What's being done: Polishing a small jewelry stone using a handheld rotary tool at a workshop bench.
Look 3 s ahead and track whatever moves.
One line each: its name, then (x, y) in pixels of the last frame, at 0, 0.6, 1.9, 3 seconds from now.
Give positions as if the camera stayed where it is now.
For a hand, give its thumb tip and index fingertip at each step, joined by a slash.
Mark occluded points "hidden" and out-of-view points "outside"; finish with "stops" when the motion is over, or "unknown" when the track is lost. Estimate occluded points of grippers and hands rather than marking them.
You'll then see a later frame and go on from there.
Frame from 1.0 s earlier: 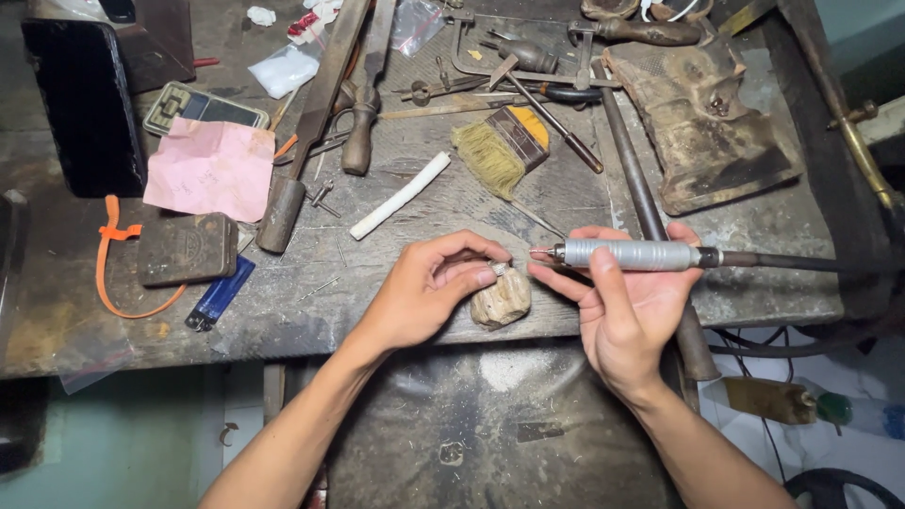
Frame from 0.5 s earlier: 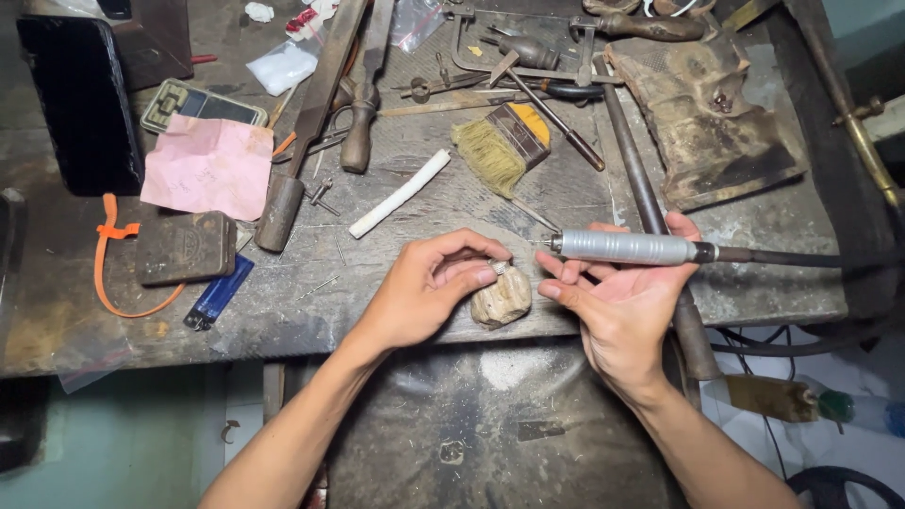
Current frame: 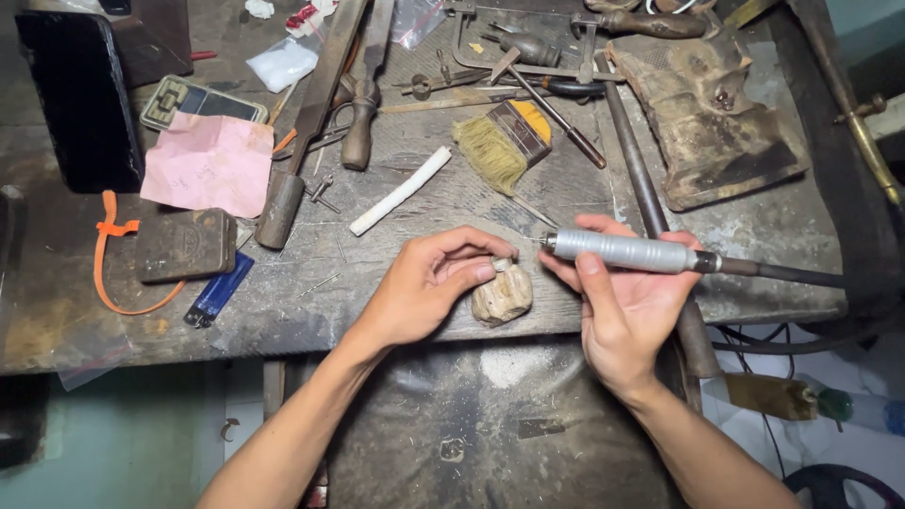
silver rotary tool handpiece: (624, 252) (613, 271) (609, 278) (607, 279)
left hand: (493, 268)/(509, 253) (500, 268)/(499, 267) (497, 263)/(490, 269) (500, 264)/(486, 273)
right hand: (582, 256)/(652, 238) (573, 276)/(640, 249) (577, 279)/(641, 265) (561, 280)/(636, 264)

